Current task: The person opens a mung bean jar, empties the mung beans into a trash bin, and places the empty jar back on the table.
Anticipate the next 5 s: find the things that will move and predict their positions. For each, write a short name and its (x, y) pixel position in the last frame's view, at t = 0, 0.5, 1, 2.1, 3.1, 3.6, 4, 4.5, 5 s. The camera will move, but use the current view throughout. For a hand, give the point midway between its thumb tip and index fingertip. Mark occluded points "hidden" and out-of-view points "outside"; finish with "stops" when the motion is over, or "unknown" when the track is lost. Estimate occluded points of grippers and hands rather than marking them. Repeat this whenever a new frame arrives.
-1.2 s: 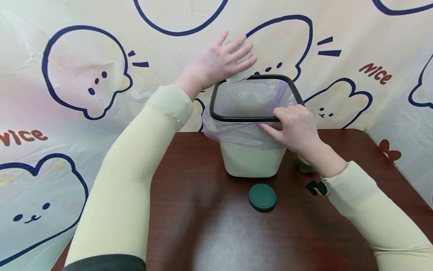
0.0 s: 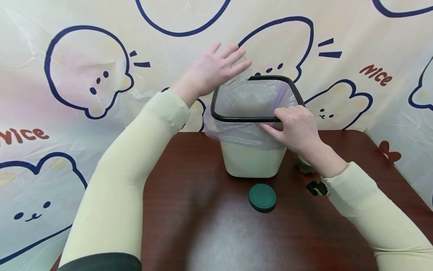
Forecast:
empty clear jar: (233, 72) (227, 68) (206, 60) (176, 119) (177, 167) (177, 172) stops
left hand: (231, 64) (222, 65) (207, 62) (174, 115) (176, 164) (175, 171) stops

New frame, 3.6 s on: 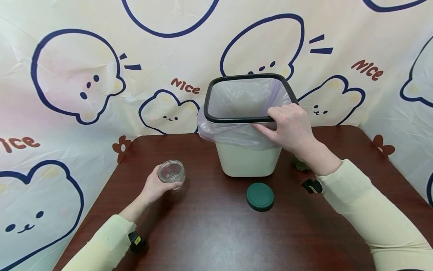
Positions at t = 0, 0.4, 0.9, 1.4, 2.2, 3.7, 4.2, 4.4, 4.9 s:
left hand: (170, 174) (171, 175) (171, 177) (170, 177) (171, 172) (193, 168) (196, 172) (198, 174) (202, 178)
right hand: (262, 126) (262, 126) (262, 125) (262, 126) (254, 118) (306, 125) (312, 142) (312, 147) (305, 153)

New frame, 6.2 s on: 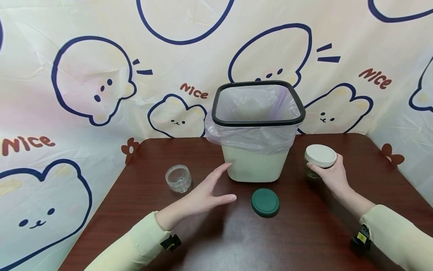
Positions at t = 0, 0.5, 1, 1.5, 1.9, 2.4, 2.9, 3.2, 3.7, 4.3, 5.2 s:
mung bean jar with white lid: (319, 161) (322, 158) (321, 155) (310, 154) (295, 152) (280, 153) (278, 154) (275, 155) (271, 157) (270, 155) (267, 156)
left hand: (228, 179) (240, 176) (249, 169) (255, 152) (261, 144) (271, 144) (271, 147) stops
right hand: (316, 156) (319, 155) (317, 151) (303, 151) (289, 151) (275, 152) (272, 154) (271, 156) (268, 159) (265, 158) (263, 159)

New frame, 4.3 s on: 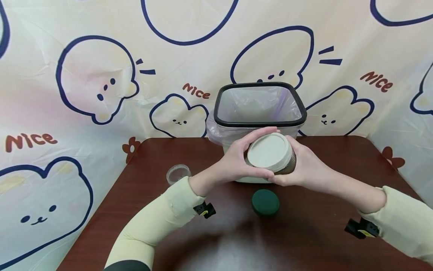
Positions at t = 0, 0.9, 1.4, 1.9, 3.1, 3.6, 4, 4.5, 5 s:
left hand: (270, 151) (270, 149) (266, 156) (265, 152) (264, 156) (262, 150) (258, 153) stops

